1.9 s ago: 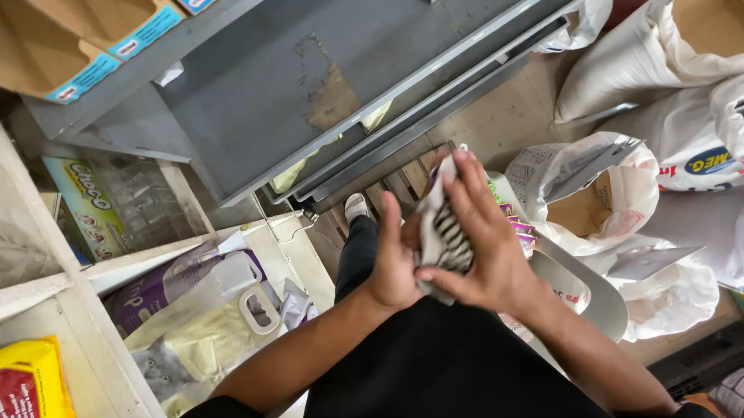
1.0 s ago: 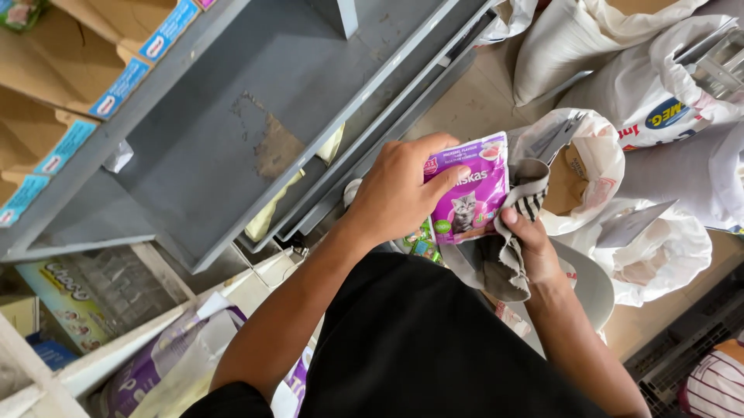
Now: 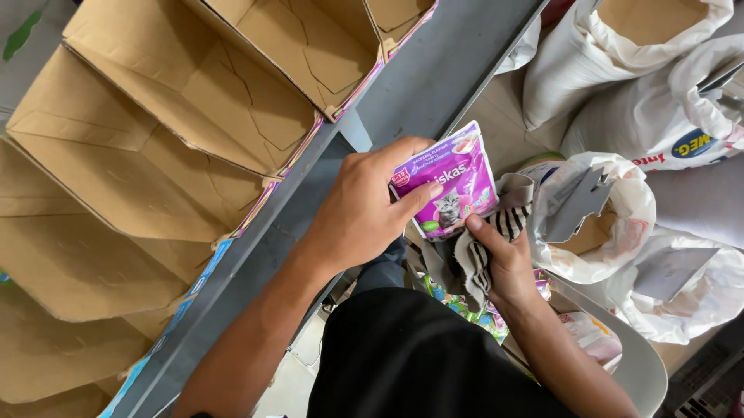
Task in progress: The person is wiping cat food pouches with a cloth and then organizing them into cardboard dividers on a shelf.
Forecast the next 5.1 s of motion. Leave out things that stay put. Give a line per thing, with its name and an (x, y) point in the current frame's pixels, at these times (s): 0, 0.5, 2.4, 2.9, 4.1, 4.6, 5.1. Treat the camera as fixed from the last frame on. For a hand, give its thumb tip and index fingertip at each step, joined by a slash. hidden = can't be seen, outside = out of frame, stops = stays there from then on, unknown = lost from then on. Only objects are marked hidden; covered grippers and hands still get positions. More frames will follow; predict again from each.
grey cloth with black and white stripes: (488, 238) (477, 246) (332, 229) (325, 227) (342, 221) (360, 237) (496, 326)
purple Whiskas cat food pouch: (445, 183) (428, 172) hidden (211, 36) (264, 44) (283, 43) outside
left hand: (442, 185)/(434, 156) (415, 172)/(419, 141) unknown
right hand: (472, 219)/(476, 189) (459, 224)/(468, 194) (347, 238)/(323, 205) (335, 235)/(313, 204) (357, 239)/(330, 200) (377, 244)/(341, 206) (510, 298)/(497, 295)

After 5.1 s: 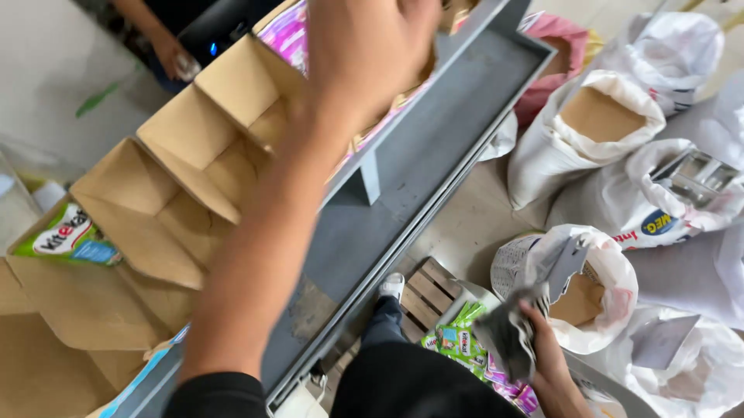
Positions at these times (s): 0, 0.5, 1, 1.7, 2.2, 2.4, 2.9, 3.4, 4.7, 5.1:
grey cloth with black and white stripes: (511, 334) outside outside outside outside outside (619, 404) outside outside outside
purple Whiskas cat food pouch: hidden (519, 285) (519, 285) (519, 285) (526, 281) (551, 276) (499, 357) outside outside outside
right hand: (523, 303)/(510, 303) outside outside outside outside outside outside/(644, 385) outside/(522, 417) outside outside

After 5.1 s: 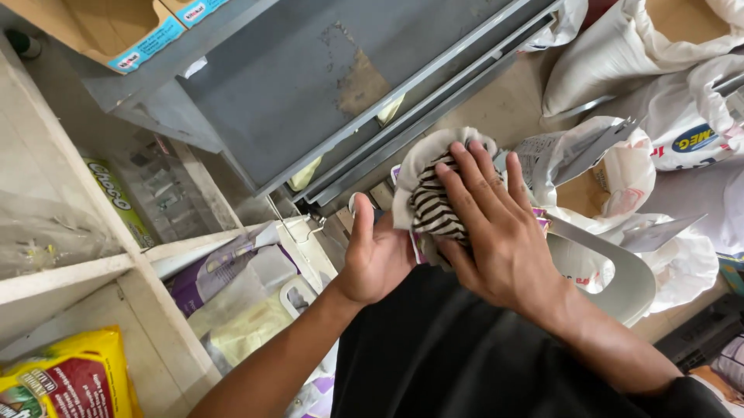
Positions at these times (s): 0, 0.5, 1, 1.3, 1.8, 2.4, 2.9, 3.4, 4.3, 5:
grey cloth with black and white stripes: (442, 197) (408, 230) (436, 211) (436, 203) (433, 206) (429, 223) (426, 235) (435, 200) (433, 211) (420, 219)
purple Whiskas cat food pouch: (415, 221) (422, 161) (401, 182) (405, 180) (411, 176) (419, 172) (428, 170) (401, 214) (406, 178) (417, 167)
left hand: (357, 196)/(434, 177) (345, 198)/(416, 175) (357, 200)/(438, 183) (358, 200)/(440, 179) (362, 199)/(436, 182) (347, 205)/(427, 190) (361, 209)/(429, 186) (353, 202)/(427, 178) (339, 198)/(416, 173) (349, 203)/(417, 162)
right hand: (438, 254)/(436, 181) (424, 276)/(401, 207) (431, 261)/(427, 187) (434, 255)/(425, 185) (438, 261)/(421, 196) (441, 276)/(416, 214) (438, 279)/(414, 217) (438, 252)/(421, 187) (439, 267)/(419, 204) (431, 271)/(414, 205)

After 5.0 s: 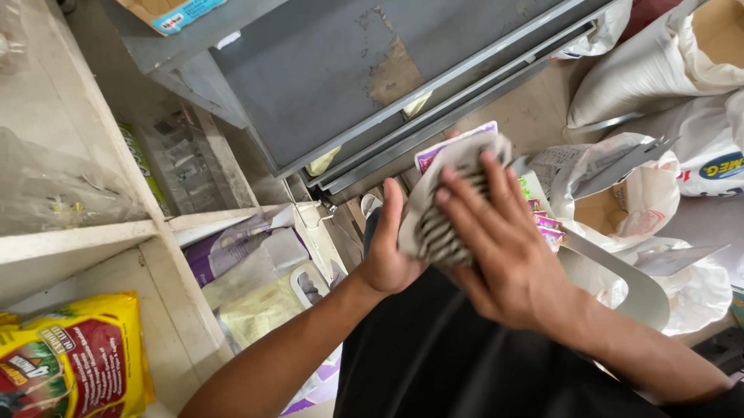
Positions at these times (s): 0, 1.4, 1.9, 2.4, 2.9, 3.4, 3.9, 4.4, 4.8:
grey cloth with black and white stripes: (450, 203) (461, 182) (442, 227) (443, 226) (447, 197) (443, 209) (438, 228) (453, 194) (440, 230)
purple Whiskas cat food pouch: (451, 151) (424, 188) (437, 158) (432, 158) (429, 151) (432, 152) (424, 160) (411, 155) (422, 152)
left hand: (380, 178)/(451, 145) (380, 182)/(455, 165) (357, 175)/(437, 159) (358, 174)/(437, 157) (354, 174)/(438, 153) (364, 175)/(445, 161) (351, 169)/(433, 150) (361, 166)/(424, 147) (381, 166)/(431, 151)
right hand: (454, 258)/(447, 187) (455, 237)/(452, 164) (449, 280)/(420, 222) (448, 277)/(428, 215) (448, 252)/(434, 188) (445, 261)/(425, 199) (447, 274)/(424, 214) (456, 252)/(440, 190) (455, 274)/(429, 219)

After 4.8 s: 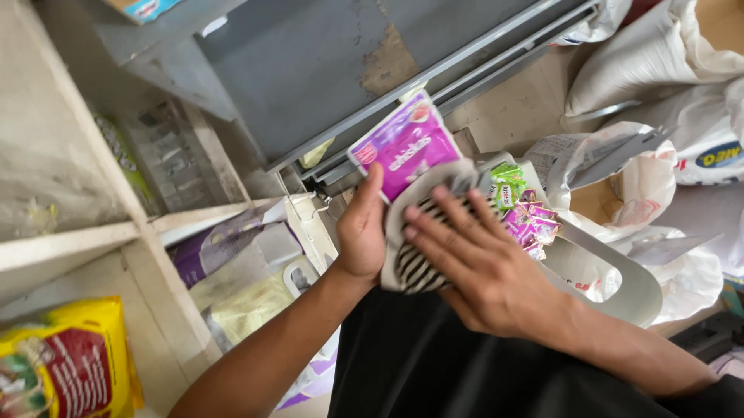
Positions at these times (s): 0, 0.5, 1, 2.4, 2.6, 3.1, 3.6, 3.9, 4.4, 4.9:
grey cloth with black and white stripes: (428, 232) (556, 184) (738, 214) outside outside (628, 187) (496, 183) (465, 179) (433, 216) (479, 175)
purple Whiskas cat food pouch: (409, 151) (516, 126) outside outside outside (625, 107) (446, 112) (406, 122) (401, 132) (405, 132)
left hand: (367, 166)/(419, 150) (500, 121)/(535, 131) outside outside outside (606, 93)/(654, 120) (415, 120)/(457, 112) (373, 129)/(414, 118) (368, 130)/(408, 120) (385, 132)/(427, 118)
right hand: (444, 277)/(416, 222) (539, 239)/(546, 174) (693, 247)/outside (736, 306)/outside (729, 277)/outside (627, 227)/(636, 167) (515, 226)/(488, 174) (477, 223)/(446, 176) (458, 246)/(426, 206) (483, 223)/(459, 171)

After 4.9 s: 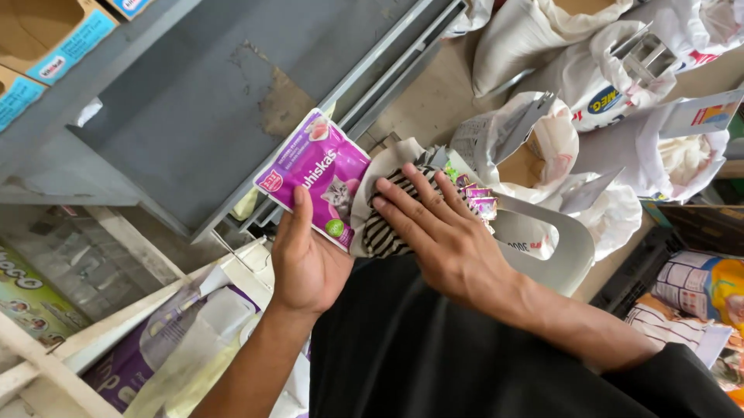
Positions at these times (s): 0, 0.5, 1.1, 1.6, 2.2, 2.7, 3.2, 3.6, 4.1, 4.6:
grey cloth with black and white stripes: (398, 203) (377, 236) (363, 191) (355, 238) (366, 244) (380, 209) (384, 199) (384, 214) (385, 198) (363, 234)
purple Whiskas cat food pouch: (319, 181) (322, 184) (337, 209) (352, 193) (369, 174) (373, 219) (378, 267) (375, 266) (372, 265) (362, 230)
left hand: (299, 187)/(337, 162) (295, 192)/(328, 171) (284, 202)/(364, 178) (285, 215)/(361, 188) (313, 218)/(372, 198) (312, 217)/(374, 185) (326, 226)/(381, 193) (317, 232)/(384, 195) (307, 223)/(374, 192) (310, 226)/(373, 204)
right hand: (414, 244)/(378, 205) (410, 261)/(365, 231) (371, 251)/(351, 187) (368, 274)/(341, 221) (379, 278)/(347, 227) (380, 263)/(367, 194) (391, 256)/(370, 192) (390, 264)/(369, 199) (399, 254)/(367, 193) (383, 278)/(346, 218)

